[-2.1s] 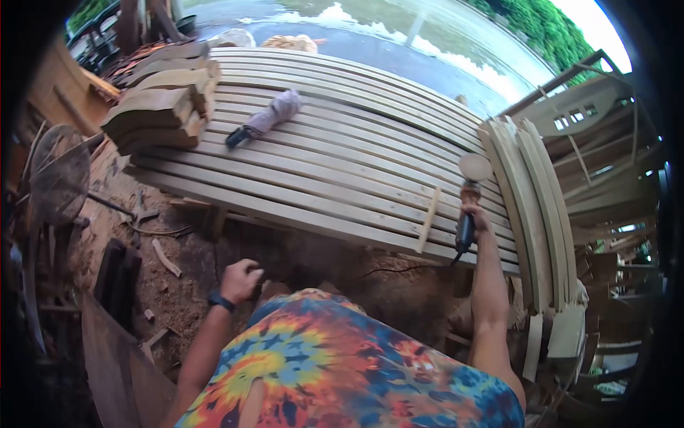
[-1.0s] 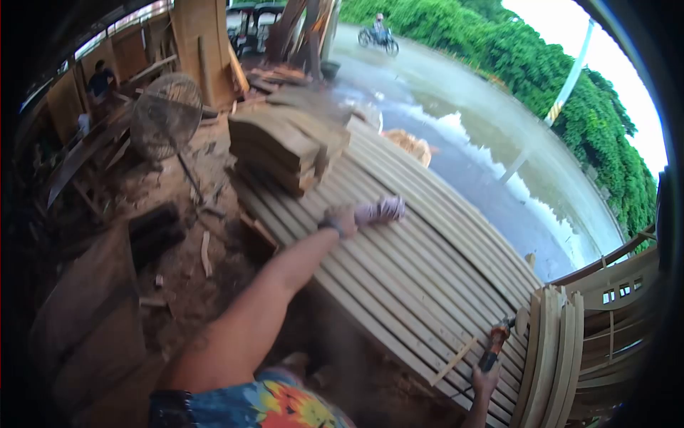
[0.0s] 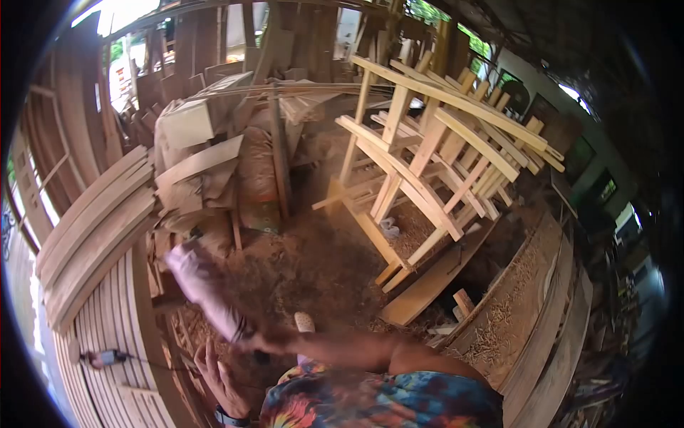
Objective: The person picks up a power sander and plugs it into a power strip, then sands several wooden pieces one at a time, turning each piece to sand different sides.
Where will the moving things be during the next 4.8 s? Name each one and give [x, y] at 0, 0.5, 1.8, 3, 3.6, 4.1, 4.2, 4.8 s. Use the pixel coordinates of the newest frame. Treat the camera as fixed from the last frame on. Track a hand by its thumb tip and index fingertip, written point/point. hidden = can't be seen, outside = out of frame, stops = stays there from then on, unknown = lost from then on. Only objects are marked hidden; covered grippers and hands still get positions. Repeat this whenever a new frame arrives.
folded lilac umbrella: [206, 292] [348, 238] [334, 80] hidden hidden hidden hidden hidden
left hand: [220, 360]/[209, 341] [266, 256]/[260, 256] [253, 166]/[250, 168] [260, 230]/[265, 239] [323, 306]/[329, 313] [335, 392]/[341, 396] [336, 415]/[343, 419] unknown
right hand: [234, 344]/[225, 325] [341, 248]/[344, 251] [339, 93]/[336, 97] [218, 140]/[213, 139] [212, 233]/[200, 237] [190, 357]/[180, 363] [193, 388]/[184, 394] unknown

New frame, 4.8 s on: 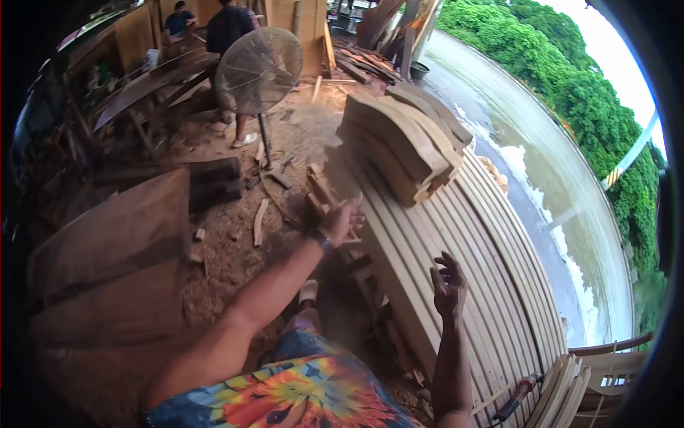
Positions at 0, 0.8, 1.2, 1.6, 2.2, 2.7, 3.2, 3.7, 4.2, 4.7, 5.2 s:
stack of curved wooden pieces: [389, 150] [377, 146] [294, 173] [181, 258] [141, 264] [139, 266] [139, 266] [139, 266] [139, 266] [139, 266] [141, 259]
stack of curved wooden pieces: [423, 131] [423, 131] [423, 131] [423, 131] [423, 131] [423, 131] [406, 137] [404, 138] [268, 151] [166, 205] [161, 215]
left hand: [357, 192]/[361, 201] [358, 154]/[370, 151] [267, 183]/[289, 181] [163, 263]/[168, 275] [130, 258]/[126, 264] [231, 199]/[230, 191] [390, 144]/[392, 149] [388, 148]/[398, 150] [255, 140]/[255, 159] [159, 194]/[149, 204] [128, 263]/[129, 276]
right hand: [434, 268]/[443, 250] [396, 163]/[404, 128] [300, 196]/[304, 140] [193, 250]/[185, 219] [158, 252]/[155, 249] [417, 148]/[419, 142] [430, 134]/[429, 113] [417, 145]/[414, 114] [288, 150]/[296, 128] [193, 193]/[193, 195] [170, 199]/[174, 192]

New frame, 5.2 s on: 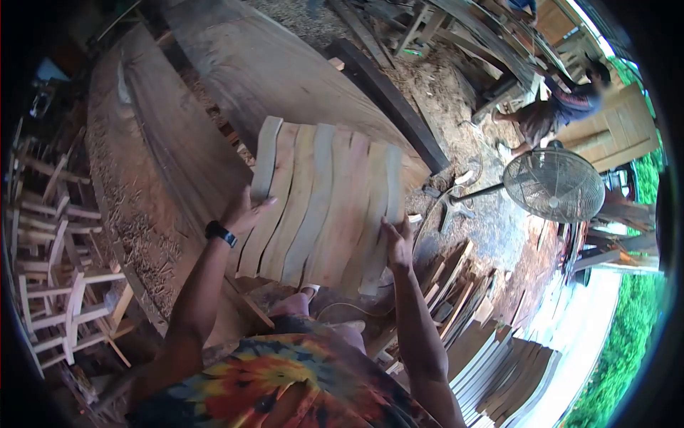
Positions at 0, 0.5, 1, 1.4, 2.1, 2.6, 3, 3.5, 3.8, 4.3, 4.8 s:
stack of curved wooden pieces: [289, 203] [258, 147] [239, 145] stops
stack of curved wooden pieces: [358, 212] [330, 163] [334, 157] stops
stack of curved wooden pieces: [518, 383] [518, 383] [518, 383] [518, 383] [518, 382] [516, 381] [513, 383] [521, 378] [465, 332] [301, 179] [315, 154]
left hand: [272, 194]/[258, 190] [238, 143]/[234, 137] [413, 234]/[414, 217] [512, 379]/[502, 373] [521, 371]/[515, 373] [518, 370]/[512, 376] [517, 377]/[511, 377] [527, 375]/[520, 361] [471, 336]/[457, 315] [268, 166]/[275, 162] [296, 134]/[279, 111]
right hand: [384, 216]/[393, 201] [347, 164]/[350, 159] [484, 347]/[490, 342] [549, 405]/[548, 402] [528, 395]/[528, 388] [535, 394]/[528, 388] [530, 395]/[527, 385] [527, 396]/[532, 389] [499, 355]/[503, 342] [365, 171]/[341, 159] [380, 153]/[369, 147]

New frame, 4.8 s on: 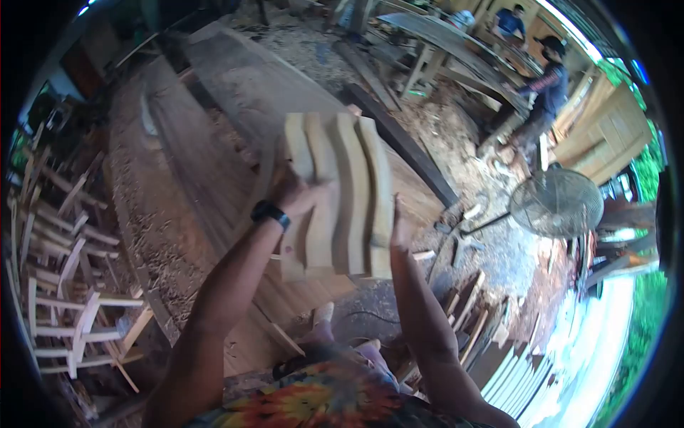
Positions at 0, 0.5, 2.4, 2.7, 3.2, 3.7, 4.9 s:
stack of curved wooden pieces: [336, 197] [301, 186] [282, 175] stops
left hand: [326, 180]/[309, 159] [313, 173]/[287, 140] [421, 160]/[410, 144] [449, 197]/[444, 181] [429, 214]/[423, 204] [433, 206]/[423, 201] [435, 204]/[427, 200]
right hand: [395, 194]/[384, 189] [371, 229]/[363, 209] [509, 387]/[509, 381] [516, 343]/[522, 340] [511, 344]/[516, 345] [536, 314]/[535, 318] [500, 308]/[492, 315]

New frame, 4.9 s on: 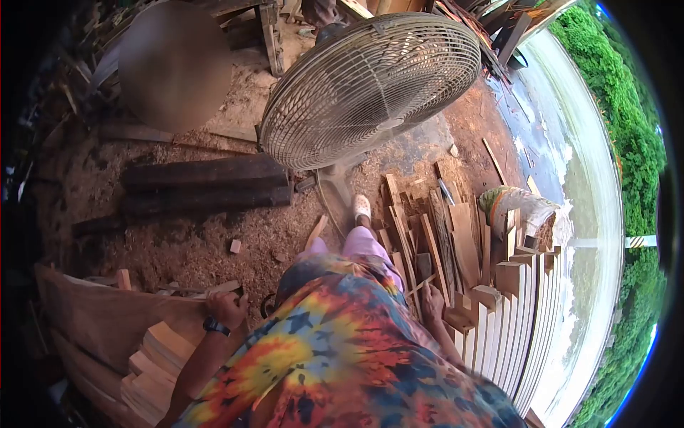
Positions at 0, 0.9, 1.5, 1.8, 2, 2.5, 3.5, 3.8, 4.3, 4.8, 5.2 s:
curved wooden piece with black marking: hidden outside [214, 422] [382, 395] [494, 393] [501, 382] stops
left hand: [245, 294]/[236, 299] [188, 352]/[172, 350] [205, 403]/[185, 394] [362, 389]/[373, 362] [467, 390]/[499, 376] [499, 391]/[507, 396] [473, 420]/[482, 417] outside outside outside outside
right hand: [425, 279]/[424, 283] [424, 311]/[423, 302] [429, 404]/[428, 395] [444, 409]/[452, 402] outside/[449, 424] outside outside outside outside outside outside

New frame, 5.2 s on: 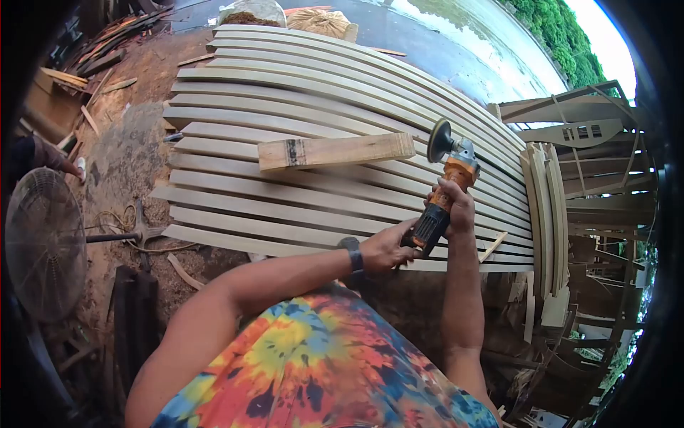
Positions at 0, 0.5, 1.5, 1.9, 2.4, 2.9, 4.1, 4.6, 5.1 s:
orange and black power sander: [447, 189] [458, 187] [441, 181] [440, 181] [439, 178] [436, 177] [439, 177] [435, 176] [456, 201]
curved wooden piece with black marking: [337, 151] [334, 149] [338, 151] [338, 150] [336, 151] [336, 151] [338, 150] [336, 149] [325, 159]
left hand: [413, 249]/[417, 219] [275, 127]/[273, 128] [289, 114]/[277, 123] [292, 113]/[280, 123] [293, 114]/[282, 124] [293, 115]/[281, 123] [294, 113]/[283, 123] [295, 112]/[284, 121] [273, 122]/[268, 133]
right hand: [446, 177]/[441, 178] [447, 176]/[452, 179] [428, 176]/[433, 177] [426, 177]/[431, 178] [425, 175]/[431, 176] [423, 176]/[427, 177] [425, 174]/[431, 173] [422, 173]/[427, 174] [441, 193]/[446, 193]

